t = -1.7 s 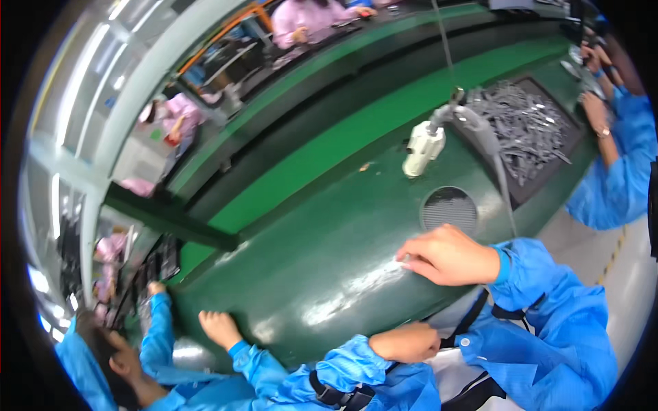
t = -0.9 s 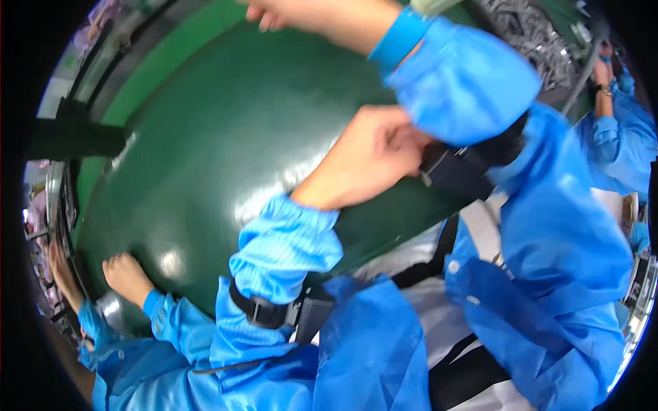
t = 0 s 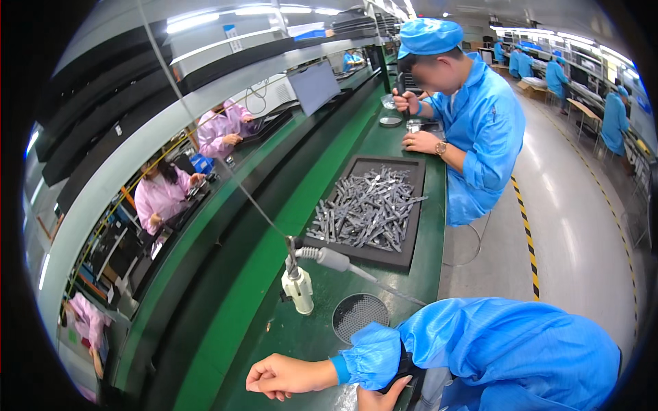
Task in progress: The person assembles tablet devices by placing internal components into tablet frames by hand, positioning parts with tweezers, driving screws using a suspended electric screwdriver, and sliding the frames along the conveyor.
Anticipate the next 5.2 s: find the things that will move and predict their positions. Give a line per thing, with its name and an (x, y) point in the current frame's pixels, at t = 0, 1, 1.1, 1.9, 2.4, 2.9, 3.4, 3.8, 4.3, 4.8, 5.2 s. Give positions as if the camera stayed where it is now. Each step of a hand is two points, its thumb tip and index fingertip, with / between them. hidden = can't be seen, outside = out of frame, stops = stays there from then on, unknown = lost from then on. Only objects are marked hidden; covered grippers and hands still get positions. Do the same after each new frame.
left hand: (407, 377)/(389, 367) (410, 381)/(399, 383) (408, 383)/(399, 383) (414, 381)/(400, 390) (404, 384)/(397, 381) (408, 381)/(393, 387) (406, 377)/(390, 382) (347, 379)/(346, 389) (289, 385)/(306, 396) (303, 384)/(311, 396) (302, 383)/(315, 394)
right hand: (252, 387)/(253, 388) outside/(310, 410) outside outside (308, 410)/(309, 409) (306, 410)/(307, 409) (269, 373)/(264, 379) (292, 393)/(291, 390) (294, 393)/(296, 392) (293, 390)/(288, 389) (288, 389)/(287, 386)

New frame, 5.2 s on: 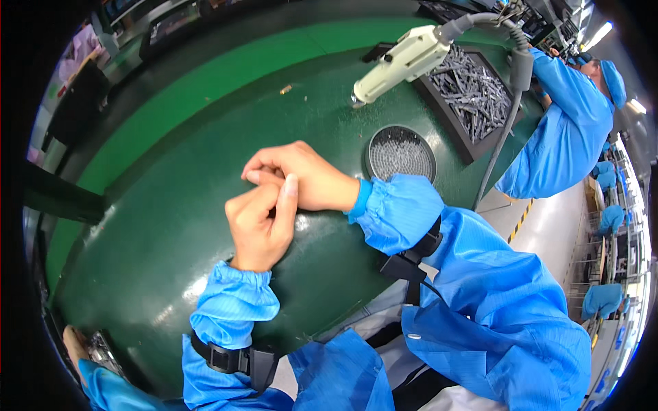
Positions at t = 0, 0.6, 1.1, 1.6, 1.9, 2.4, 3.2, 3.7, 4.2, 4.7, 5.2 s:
round gray perforated screw tray: (401, 156) (401, 156) (401, 156) (401, 156) (401, 156) (401, 156) (401, 156) (401, 156) (401, 161) (381, 181) (376, 181)
left hand: (288, 176)/(286, 204) (306, 168)/(295, 193) (313, 167)/(301, 194) (310, 158)/(299, 184) (282, 180)/(283, 212) (279, 177)/(275, 210) (278, 174)/(275, 210) (268, 171)/(275, 207) (271, 170)/(272, 207) (276, 165)/(275, 204) (283, 169)/(282, 204)
right hand: (253, 177)/(252, 173) (260, 171)/(260, 169) (273, 170)/(270, 169) (275, 161)/(272, 162) (262, 193)/(256, 183) (260, 191)/(256, 181) (259, 188)/(257, 185) (269, 191)/(268, 186) (387, 208)/(423, 129) (380, 227)/(395, 142) (365, 236)/(394, 151)

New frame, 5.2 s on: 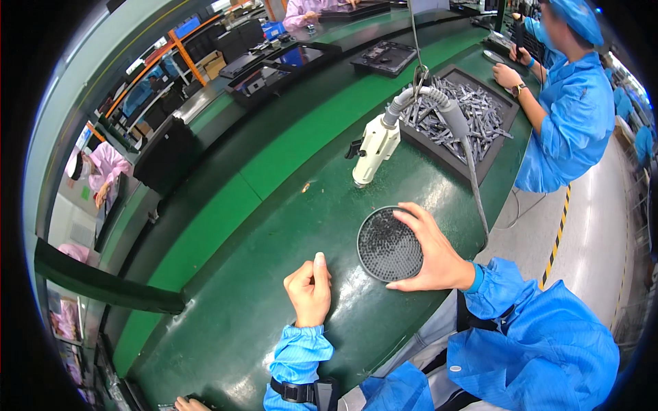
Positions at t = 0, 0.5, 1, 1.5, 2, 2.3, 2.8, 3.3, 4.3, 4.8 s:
round gray perforated screw tray: (391, 245) (391, 260) (391, 263) (391, 263) (390, 268) (386, 274) (390, 273) (377, 281) (402, 267) (400, 266)
left hand: (319, 255)/(326, 280) (322, 252)/(324, 275) (326, 254)/(321, 279) (325, 254)/(320, 279) (327, 252)/(322, 277) (326, 256)/(327, 278) (325, 256)/(328, 279) (319, 254)/(324, 276) (332, 252)/(326, 278) (330, 253)/(324, 277)
right hand: (395, 287)/(394, 219) (399, 297)/(389, 235) (403, 321)/(380, 283) (410, 322)/(390, 284) (397, 302)/(369, 250) (390, 304)/(367, 256) (393, 296)/(376, 244) (390, 309)/(364, 252) (421, 305)/(398, 236) (414, 338)/(397, 296)

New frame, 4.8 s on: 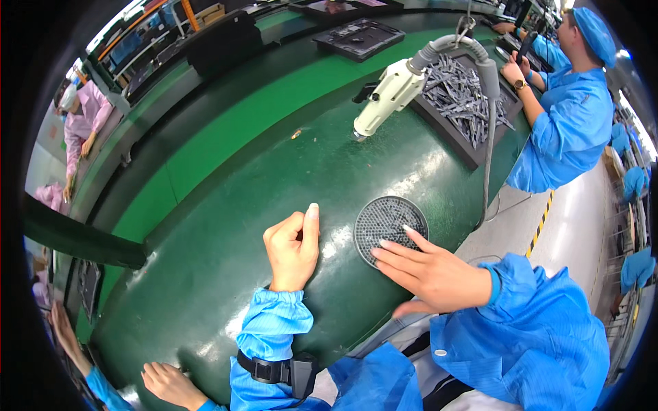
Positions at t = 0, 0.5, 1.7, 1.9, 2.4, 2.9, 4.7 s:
round gray perforated screw tray: (391, 232) (391, 232) (391, 232) (391, 232) (386, 233) (374, 247) (364, 244)
left hand: (316, 208)/(306, 236) (316, 207)/(312, 236) (317, 207)/(312, 235) (316, 209)/(311, 237) (314, 209)/(308, 236) (316, 210)/(304, 238) (314, 214)/(333, 187)
right hand: (399, 315)/(385, 266) (422, 302)/(399, 259) (427, 292)/(403, 248) (396, 294)/(372, 251) (405, 277)/(387, 209) (385, 284)/(373, 216) (380, 284)/(356, 206)

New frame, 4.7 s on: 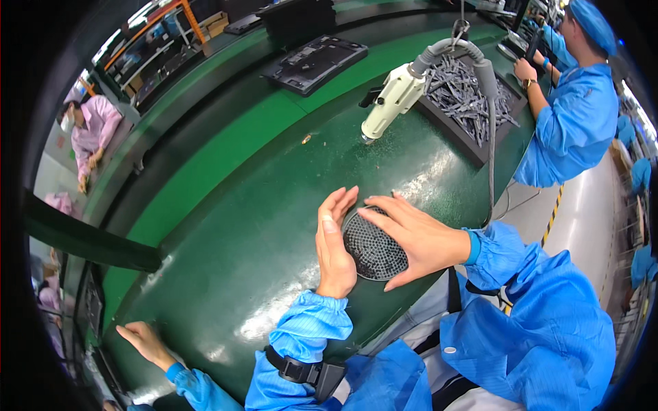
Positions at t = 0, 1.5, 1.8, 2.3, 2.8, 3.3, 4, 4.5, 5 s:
round gray perforated screw tray: (376, 244) (388, 228) stops
left hand: (327, 215)/(345, 190) (311, 214)/(332, 196) (316, 213)/(334, 195) (322, 210)/(337, 195) (336, 210)/(343, 197) (338, 212)/(343, 197) (362, 215)/(358, 198) stops
right hand: (392, 282)/(367, 207) (407, 276)/(397, 204) (407, 290)/(400, 237) (411, 285)/(404, 248) (390, 281)/(391, 223) (372, 270)/(374, 219) (398, 282)/(398, 238) (407, 284)/(403, 255) (418, 274)/(413, 253)

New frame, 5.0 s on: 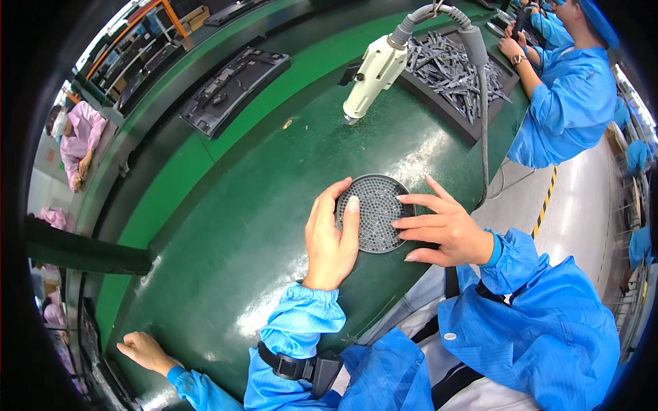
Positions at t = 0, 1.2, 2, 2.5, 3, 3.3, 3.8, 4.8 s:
round gray perforated screw tray: (375, 214) (399, 170) (406, 154) (406, 154) (406, 154) (408, 156) stops
open gray tablet frame: (235, 90) (235, 90) (200, 116) (249, 169) (289, 204) stops
small black wired speaker module: hidden hidden hidden hidden (324, 220) (324, 220) (327, 214) (311, 216)
left hand: (352, 201)/(346, 183) (317, 191)/(318, 187) (181, 135)/(178, 156) (263, 231)/(278, 232) (221, 247)/(225, 248) (241, 235)/(232, 232) (279, 242)/(275, 247) (315, 259)/(308, 252)
right hand: (411, 259)/(405, 237) (398, 209)/(410, 137) (417, 243)/(417, 237) (417, 241)/(421, 239) (401, 184)/(407, 137) (397, 182)/(403, 120) (339, 215)/(338, 201) (316, 203)/(312, 198)

